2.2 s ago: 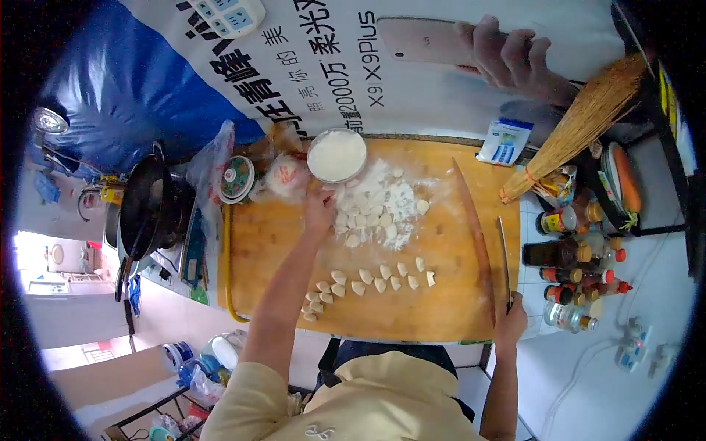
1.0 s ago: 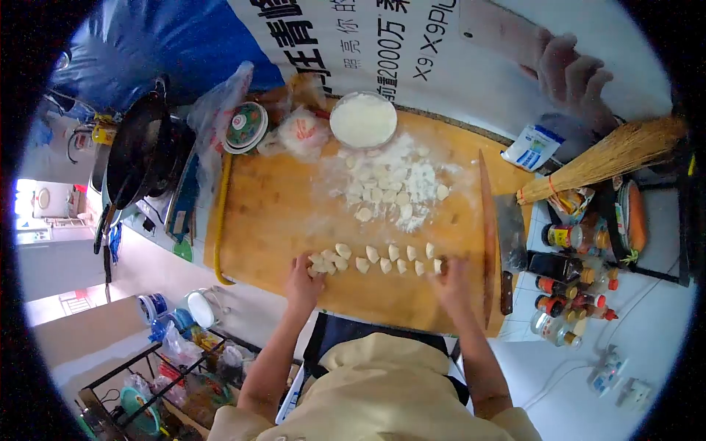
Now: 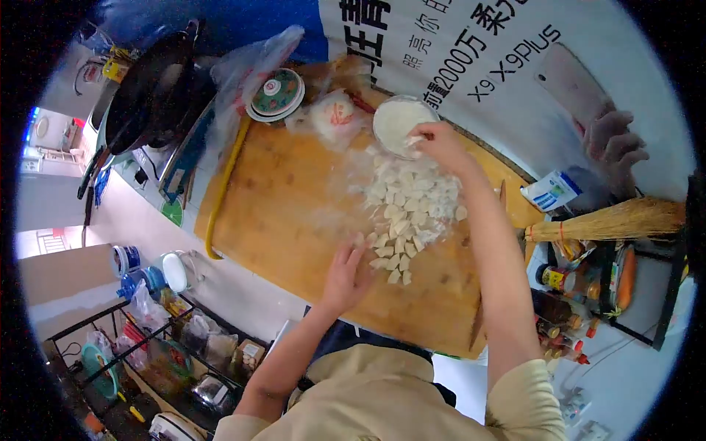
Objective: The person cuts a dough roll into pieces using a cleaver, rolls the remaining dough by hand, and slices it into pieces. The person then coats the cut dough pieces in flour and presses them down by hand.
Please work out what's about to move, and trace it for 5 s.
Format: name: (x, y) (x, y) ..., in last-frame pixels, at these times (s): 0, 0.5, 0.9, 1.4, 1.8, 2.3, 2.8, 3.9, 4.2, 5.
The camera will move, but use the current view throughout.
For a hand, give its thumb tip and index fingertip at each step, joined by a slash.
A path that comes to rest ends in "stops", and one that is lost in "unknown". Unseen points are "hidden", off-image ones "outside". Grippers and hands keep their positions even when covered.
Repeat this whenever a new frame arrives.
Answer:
cut dough pieces: (397, 245) (397, 245) (400, 251) (395, 234) (405, 214) (412, 216) (412, 216) (416, 209) (418, 205) (415, 214)
left hand: (371, 271)/(368, 242) (390, 272)/(385, 235) (396, 260)/(397, 239) (378, 258)/(385, 236) (372, 260)/(372, 235) (377, 258)/(375, 239) (348, 249)/(346, 228) (350, 245)/(347, 222) stops
right hand: (420, 151)/(408, 142) (411, 219)/(396, 203) (409, 254)/(408, 240) (406, 269)/(407, 247) (432, 208)/(439, 183) (400, 150)/(398, 142) (451, 217)/(443, 210) (385, 267)/(380, 244) (401, 244)/(404, 216) (431, 244)/(446, 218)

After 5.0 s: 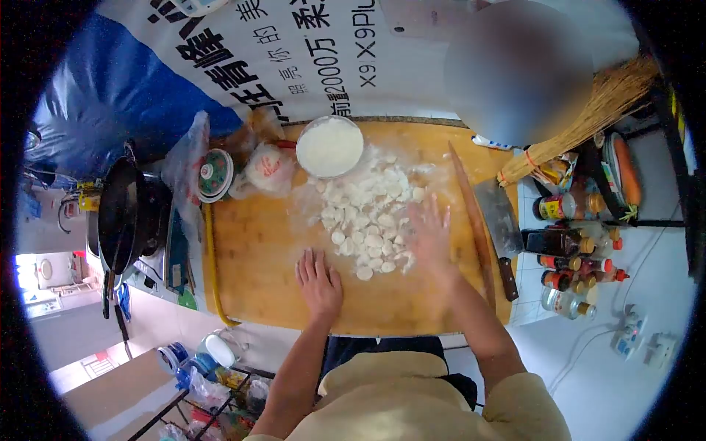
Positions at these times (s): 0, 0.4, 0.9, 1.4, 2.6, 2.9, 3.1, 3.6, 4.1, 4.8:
cut dough pieces: (371, 218) (361, 221) (355, 219) (363, 224) (359, 227) (359, 227) (359, 227) (369, 221) (363, 228) (362, 231)
right hand: (402, 238)/(403, 207) (385, 263)/(379, 237) (384, 267)/(374, 240) (400, 267)/(393, 246) (360, 177)/(353, 176) (371, 188)/(359, 188) (379, 182)/(368, 179) (346, 245)/(323, 235) (356, 232)/(343, 206) (343, 227)/(335, 201)

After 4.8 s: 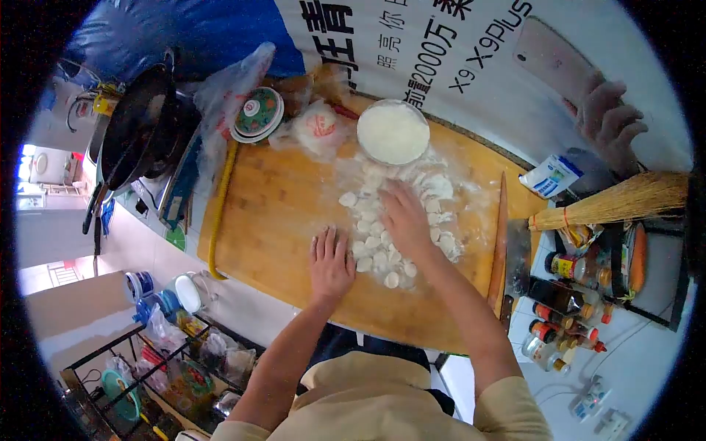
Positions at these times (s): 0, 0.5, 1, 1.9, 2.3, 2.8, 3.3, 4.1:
cut dough pieces: (395, 227) (395, 225) (411, 227) (396, 235) (403, 240) (400, 225) (391, 213) (381, 215)
right hand: (379, 217)/(381, 188) (376, 204)/(383, 184) (387, 223)/(389, 194) (413, 214)/(425, 187) (379, 233)/(375, 208) (398, 245)/(394, 217) (378, 239)/(393, 208) (395, 235)/(395, 212)

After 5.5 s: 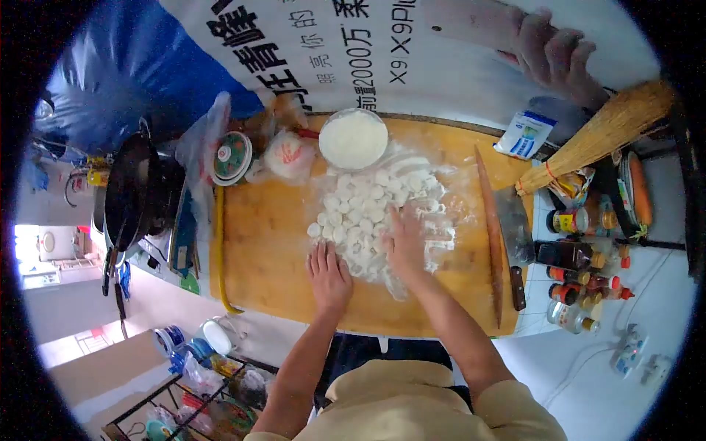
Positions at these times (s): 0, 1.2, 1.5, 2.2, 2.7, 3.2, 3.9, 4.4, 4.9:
cut dough pieces: (362, 212) (364, 225) (367, 231) (363, 238) (372, 221) (377, 219) (374, 219) (361, 220) (381, 211)
left hand: (339, 261)/(329, 243) (335, 208)/(327, 197) (350, 192)/(340, 174) (335, 217)/(335, 207) (373, 228)/(357, 210) (355, 232)/(345, 213) (381, 223)/(367, 206) (364, 261)/(346, 233) (376, 216)/(368, 198)
right hand: (384, 235)/(398, 207) (375, 205)/(366, 192) (376, 189)/(371, 170) (357, 237)/(344, 220) (397, 220)/(392, 203) (401, 197)/(391, 186) (389, 216)/(379, 198) (391, 251)/(384, 220) (395, 216)/(395, 200)

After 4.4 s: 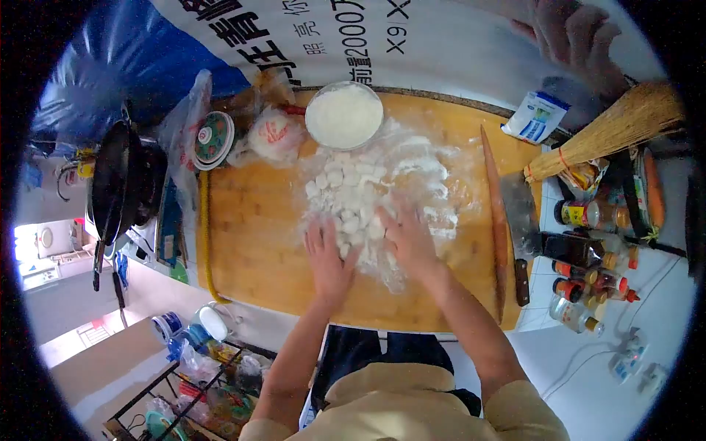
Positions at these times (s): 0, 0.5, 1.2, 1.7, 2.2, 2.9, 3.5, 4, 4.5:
cut dough pieces: (353, 205) (376, 195) (367, 210) (362, 211) (365, 217) (380, 200) (370, 225) (379, 220) (373, 205)
left hand: (357, 250)/(337, 219) (369, 201)/(361, 181) (343, 179)/(331, 160) (342, 181)/(335, 169) (366, 252)/(348, 227) (390, 210)/(369, 182) (385, 262)/(349, 222) (368, 246)/(337, 212) (323, 176)/(311, 157)
right hand: (386, 239)/(379, 205) (391, 201)/(392, 183) (376, 167)/(373, 146) (364, 200)/(362, 172) (381, 245)/(371, 215) (402, 194)/(391, 176) (351, 207)/(339, 192) (424, 267)/(442, 240) (366, 192)/(368, 166)

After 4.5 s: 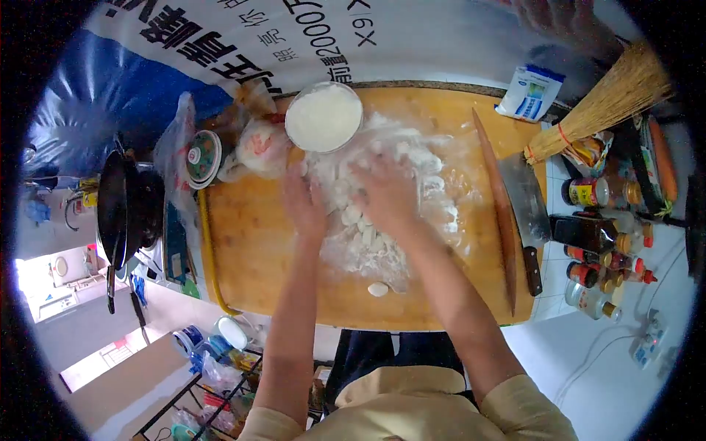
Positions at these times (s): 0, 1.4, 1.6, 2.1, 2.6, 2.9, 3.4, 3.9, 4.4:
cut dough pieces: (368, 205) (390, 190) stops
left hand: (312, 181)/(299, 164) (329, 267)/(326, 253) (331, 283)/(328, 261) (347, 290)/(336, 261) (318, 239)/(317, 223) (313, 248)/(308, 231) (327, 268)/(306, 238) (342, 248)/(341, 231) (341, 260)/(340, 239)
right hand: (357, 193)/(355, 166) (399, 288)/(388, 272) (408, 304)/(410, 276) (411, 291)/(411, 269) (419, 243)/(420, 222) (450, 269)/(455, 248) (437, 283)/(451, 254) (427, 254)/(426, 237) (418, 279)/(429, 251)

